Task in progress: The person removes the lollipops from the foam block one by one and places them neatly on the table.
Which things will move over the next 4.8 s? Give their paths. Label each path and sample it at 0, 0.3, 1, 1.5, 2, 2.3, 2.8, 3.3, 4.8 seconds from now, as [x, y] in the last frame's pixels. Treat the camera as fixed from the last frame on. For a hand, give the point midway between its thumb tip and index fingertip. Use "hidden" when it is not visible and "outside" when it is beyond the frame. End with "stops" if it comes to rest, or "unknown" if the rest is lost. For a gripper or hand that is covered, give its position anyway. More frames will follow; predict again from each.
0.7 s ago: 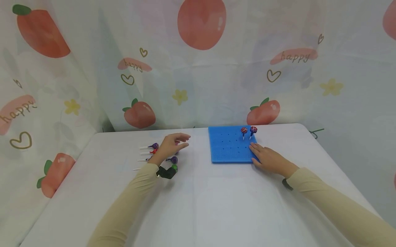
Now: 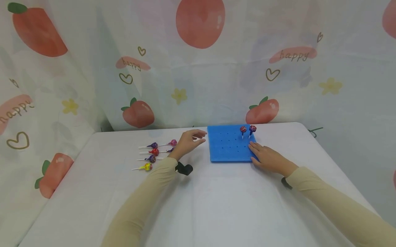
purple wrapped lollipop: [243, 130] [243, 130] [243, 130] [243, 130] [243, 130] [243, 132] [243, 133] [241, 128] [223, 136]
left hand: [213, 137] [220, 136] [237, 133] [243, 133] [249, 133] [249, 132] [250, 134] [249, 130] [228, 138]

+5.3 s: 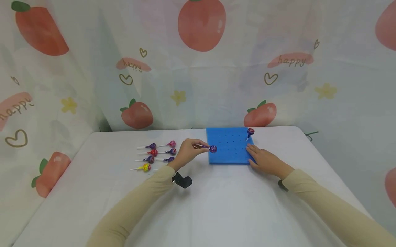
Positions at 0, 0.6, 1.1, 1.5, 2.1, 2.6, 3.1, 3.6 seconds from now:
purple wrapped lollipop: [212, 149] [193, 150] [171, 153] [155, 159] [142, 170] [143, 175] [144, 177] [145, 178]
left hand: [216, 148] [196, 150] [175, 153] [160, 159] [148, 169] [147, 174] [148, 177] [149, 178]

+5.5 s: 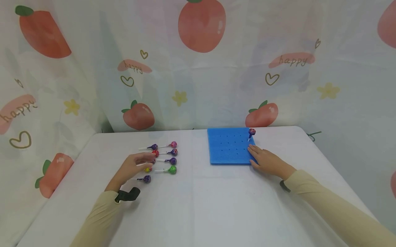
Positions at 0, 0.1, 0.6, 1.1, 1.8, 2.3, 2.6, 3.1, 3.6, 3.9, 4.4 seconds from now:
left hand: [162, 160] [163, 159] [174, 155] [191, 148] [208, 140] [219, 135] [225, 131] [236, 129] [246, 131] [251, 133] [256, 135]

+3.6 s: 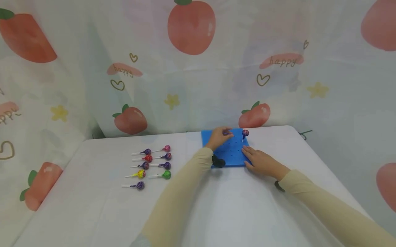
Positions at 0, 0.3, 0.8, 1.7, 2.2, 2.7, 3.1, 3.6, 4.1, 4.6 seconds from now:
purple wrapped lollipop: [245, 134] [245, 134] [245, 134] [240, 129] [234, 128] [225, 136] [212, 145] [186, 160] [170, 176] hidden
left hand: [239, 132] [245, 134] [249, 135] [248, 130] [241, 131] [229, 138] [215, 146] [190, 162] [175, 177] unknown

